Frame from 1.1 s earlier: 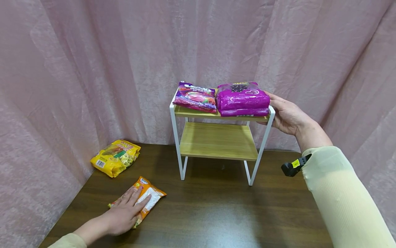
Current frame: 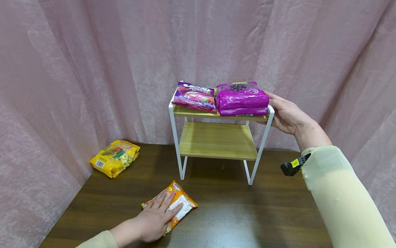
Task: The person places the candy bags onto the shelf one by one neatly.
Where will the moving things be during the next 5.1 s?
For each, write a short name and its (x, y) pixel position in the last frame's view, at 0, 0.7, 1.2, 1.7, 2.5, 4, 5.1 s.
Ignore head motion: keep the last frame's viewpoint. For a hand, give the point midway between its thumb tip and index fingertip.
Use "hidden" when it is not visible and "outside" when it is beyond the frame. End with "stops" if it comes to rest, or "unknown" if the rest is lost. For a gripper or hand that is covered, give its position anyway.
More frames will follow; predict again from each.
orange Fox's Fruits candy bag: (170, 206) (198, 210) (208, 212) (208, 212) (204, 212) stops
left hand: (175, 213) (204, 220) (214, 220) (210, 214) (210, 215) (193, 202) (214, 225)

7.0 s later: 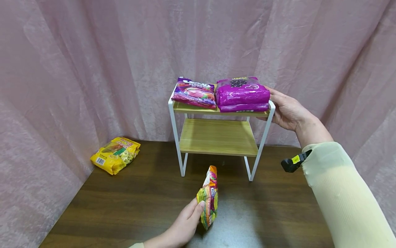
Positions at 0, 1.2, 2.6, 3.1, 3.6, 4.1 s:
orange Fox's Fruits candy bag: (209, 198) (205, 201) (202, 206) stops
left hand: (206, 197) (190, 196) (201, 212) (201, 213) (203, 213) (209, 213)

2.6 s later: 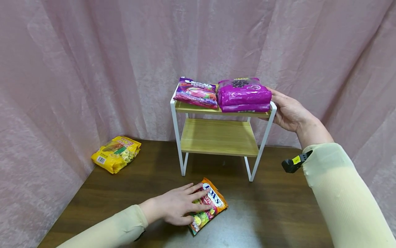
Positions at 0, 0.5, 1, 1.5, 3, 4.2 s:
left hand: (202, 211) (202, 213) (204, 213) (209, 213) (211, 200) (177, 185)

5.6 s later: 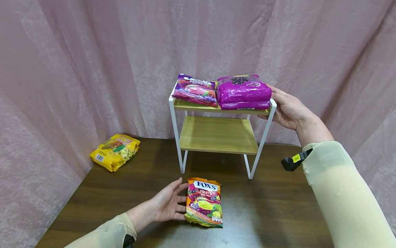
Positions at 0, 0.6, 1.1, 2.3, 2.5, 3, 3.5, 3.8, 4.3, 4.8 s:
orange Fox's Fruits candy bag: (204, 203) (204, 203) (204, 202) (205, 200) (207, 200) (216, 194) (232, 178) (236, 171) (241, 159) (241, 158)
left hand: (185, 183) (190, 197) (191, 197) (189, 197) (190, 196) (199, 188) (213, 173) (217, 165) (223, 154) (222, 155)

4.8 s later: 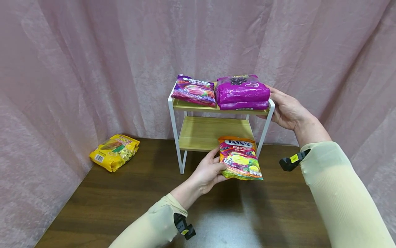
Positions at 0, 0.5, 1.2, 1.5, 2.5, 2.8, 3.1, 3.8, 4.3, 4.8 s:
orange Fox's Fruits candy bag: (240, 158) (240, 158) (240, 158) (240, 156) (239, 150) (239, 150) (239, 149) (238, 143) (238, 143) (238, 139)
left hand: (221, 155) (228, 161) (229, 160) (229, 159) (235, 160) (237, 162) (235, 158) (234, 153) (230, 154) (229, 149)

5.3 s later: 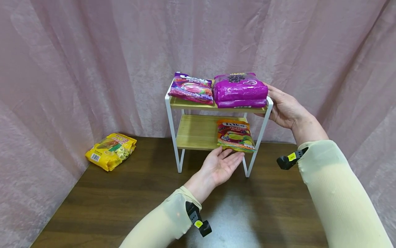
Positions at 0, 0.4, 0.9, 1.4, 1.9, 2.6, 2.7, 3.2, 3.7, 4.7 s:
left hand: (226, 146) (224, 150) (230, 154) (239, 178) (235, 200) (221, 200) unknown

